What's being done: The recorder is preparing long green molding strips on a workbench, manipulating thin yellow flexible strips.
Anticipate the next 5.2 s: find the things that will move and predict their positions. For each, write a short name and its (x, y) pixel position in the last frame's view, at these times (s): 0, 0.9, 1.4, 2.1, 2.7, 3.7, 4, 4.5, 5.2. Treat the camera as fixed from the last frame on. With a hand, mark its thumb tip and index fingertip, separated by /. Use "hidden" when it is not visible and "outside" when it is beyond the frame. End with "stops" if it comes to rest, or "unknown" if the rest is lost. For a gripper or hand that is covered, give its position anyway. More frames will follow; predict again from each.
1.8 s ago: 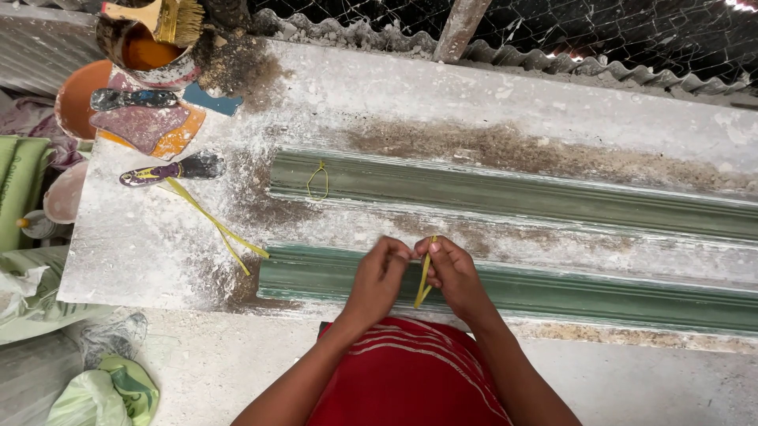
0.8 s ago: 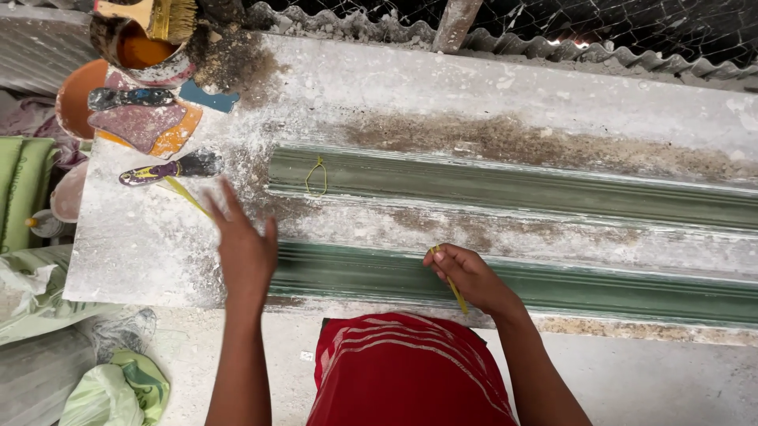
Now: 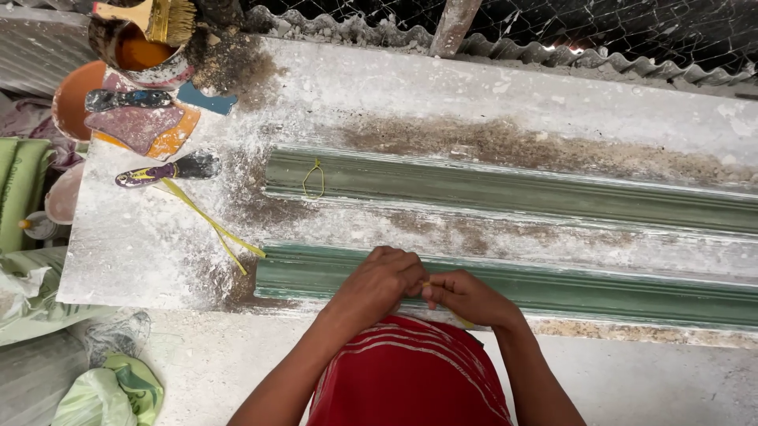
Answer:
thin yellow plastic strip: (459, 317) (448, 238) (443, 240) (409, 273) hidden (431, 267) (432, 263) (429, 265) (422, 259)
left hand: (411, 291)/(415, 290) (418, 261)/(414, 263) (419, 277)/(415, 269) (430, 311)/(438, 303) (424, 274)/(425, 272) (425, 262)/(428, 264) (427, 268)/(432, 264) (421, 269)/(426, 264) (413, 260)/(420, 261)
right hand: (425, 291)/(425, 304) (431, 254)/(414, 248) (431, 253)/(420, 248) (435, 311)/(433, 312) (432, 269)/(430, 276) (431, 271)/(442, 269) (434, 266)/(440, 266) (436, 262)/(430, 259) (420, 269)/(420, 253)

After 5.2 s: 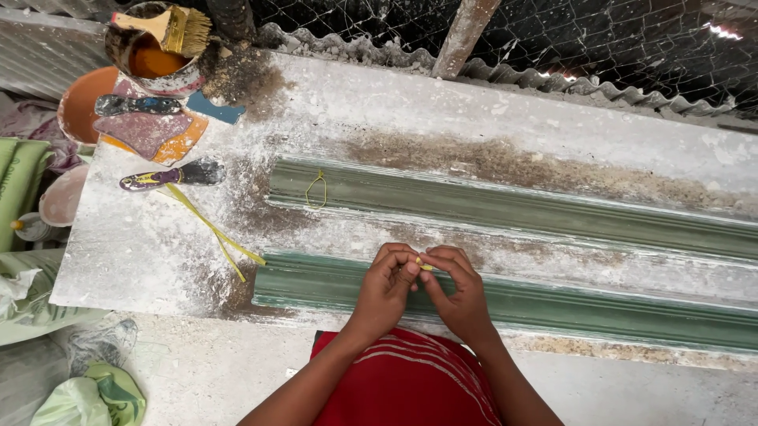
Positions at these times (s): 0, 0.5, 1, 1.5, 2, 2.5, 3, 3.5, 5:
thin yellow plastic strip: (423, 264) (428, 264) (428, 269) (417, 277) (425, 276) (440, 279) (425, 277) (432, 281) (442, 277)
left hand: (415, 264)/(421, 266) (427, 267)/(424, 269) (428, 265)/(424, 267) (433, 272)/(432, 270) (431, 279)/(432, 264) (423, 280)/(427, 282) (403, 263)/(407, 273) (408, 271)/(400, 291) (425, 288)/(436, 303)
right hand: (421, 274)/(421, 258) (431, 268)/(433, 264) (435, 270)/(434, 267) (440, 270)/(440, 267) (451, 265)/(450, 263) (426, 282)/(420, 270) (435, 280)/(429, 286) (460, 285)/(455, 288) (462, 257)/(461, 264)

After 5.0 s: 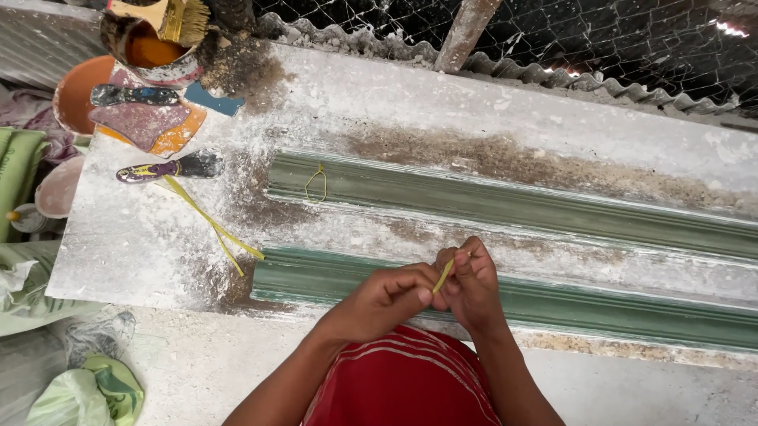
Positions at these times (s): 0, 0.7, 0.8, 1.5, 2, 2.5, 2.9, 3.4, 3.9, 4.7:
thin yellow plastic strip: (443, 276) (413, 269) (415, 266) (437, 268) (432, 275) (418, 270) (439, 274) (437, 276) (412, 272) (422, 270)
left hand: (426, 288)/(438, 302) (404, 237)/(396, 233) (404, 241)/(399, 228) (426, 290)/(430, 293) (424, 269)/(419, 268) (399, 244)/(404, 237) (412, 283)/(426, 293) (426, 280)/(415, 282) (397, 233)/(390, 222) (400, 266)/(404, 280)
right hand: (463, 255)/(462, 262) (432, 291)/(438, 289) (445, 282)/(448, 280) (467, 260)/(463, 264) (453, 275)/(453, 276) (434, 278)/(442, 281) (458, 259)/(457, 262) (460, 272)/(459, 272) (427, 291)/(433, 290) (458, 261)/(458, 263)

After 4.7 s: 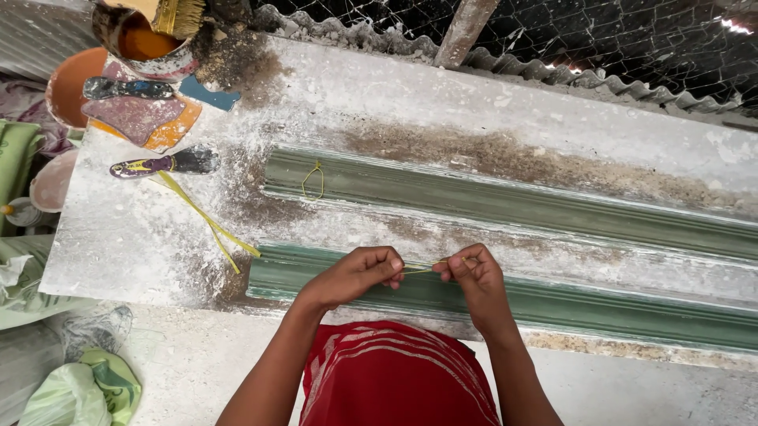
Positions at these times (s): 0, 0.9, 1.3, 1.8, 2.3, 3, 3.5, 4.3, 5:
thin yellow plastic strip: (419, 267) (418, 249) (373, 194) (336, 170) stops
thin yellow plastic strip: (208, 219) (208, 219) (208, 219) (208, 219) (207, 217) (312, 190) (349, 267) (361, 258) (340, 259)
left hand: (397, 263)/(400, 277) (384, 251)/(390, 256) (350, 209)/(357, 211) (320, 226)/(316, 215) (272, 238)/(249, 233) (329, 252)/(332, 245) (350, 294)/(369, 292) (382, 277)/(390, 281) (379, 259)/(384, 259)
right hand: (455, 260)/(455, 261) (473, 249)/(468, 250) (423, 277)/(415, 279) (427, 273)/(420, 272) (418, 276)/(411, 275) (392, 258)/(385, 250) (428, 217)/(416, 223) (439, 229)/(424, 239) (407, 242)/(382, 240)

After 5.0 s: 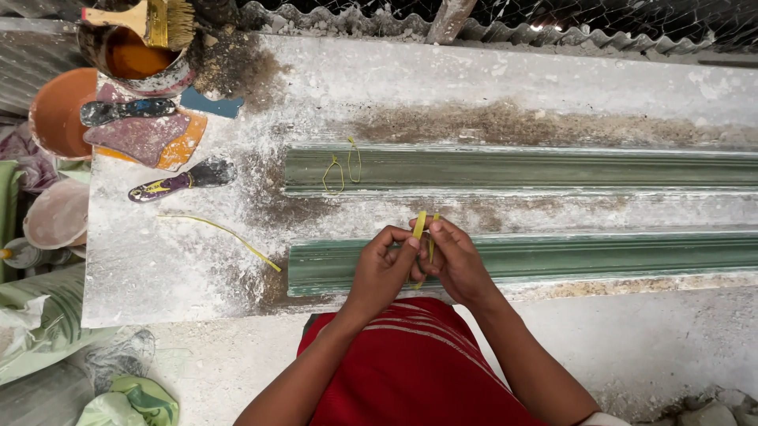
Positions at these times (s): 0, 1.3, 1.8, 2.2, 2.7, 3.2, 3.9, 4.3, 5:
thin yellow plastic strip: (424, 246) (404, 267) (419, 231) (427, 235) (415, 231) hidden hidden (408, 258) (411, 254)
left hand: (414, 245)/(418, 244) (381, 266)/(388, 259) (390, 244)/(390, 242) (400, 253)/(398, 250) (411, 268)/(406, 259) (420, 303)/(430, 299) (411, 260)/(418, 259) (407, 247)/(408, 252) (408, 246)/(411, 247)
right hand: (439, 224)/(412, 226) (416, 273)/(404, 261) (402, 255)/(388, 235) (413, 243)/(400, 238) (412, 245)/(401, 242) (419, 294)/(414, 299) (411, 258)/(414, 263) (417, 249)/(422, 249) (418, 251)/(424, 246)

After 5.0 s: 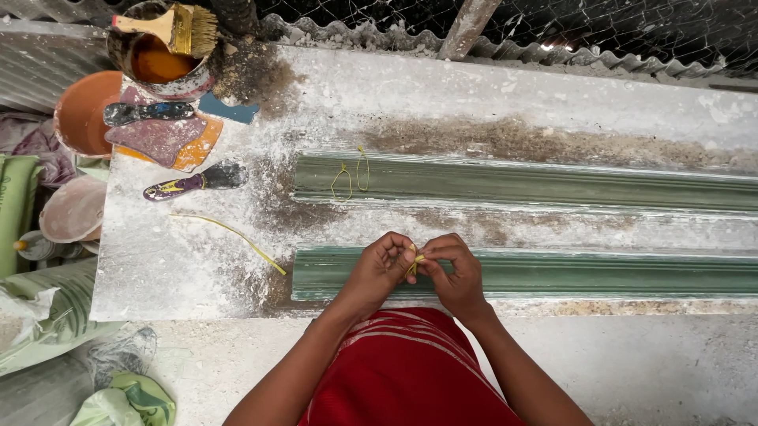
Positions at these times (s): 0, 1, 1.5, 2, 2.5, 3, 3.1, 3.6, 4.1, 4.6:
thin yellow plastic strip: (416, 262) (419, 250) (416, 257) (410, 249) (419, 251) (399, 268) (398, 266) (405, 268) (434, 259) (420, 257)
left hand: (413, 253)/(416, 254) (414, 256)/(418, 256) (412, 260)/(419, 260) (405, 251)/(409, 253) (416, 252)/(415, 256) (424, 252)/(419, 257) (425, 251)/(422, 256) (428, 262)/(431, 253) (423, 264)/(429, 261) (403, 257)/(405, 264)
right hand: (423, 259)/(429, 254) (425, 254)/(424, 250) (421, 252)/(419, 247) (414, 261)/(413, 248) (424, 254)/(424, 250) (430, 256)/(431, 253) (431, 255)/(431, 252) (434, 255)/(435, 252) (437, 257)/(440, 224) (426, 260)/(432, 269)

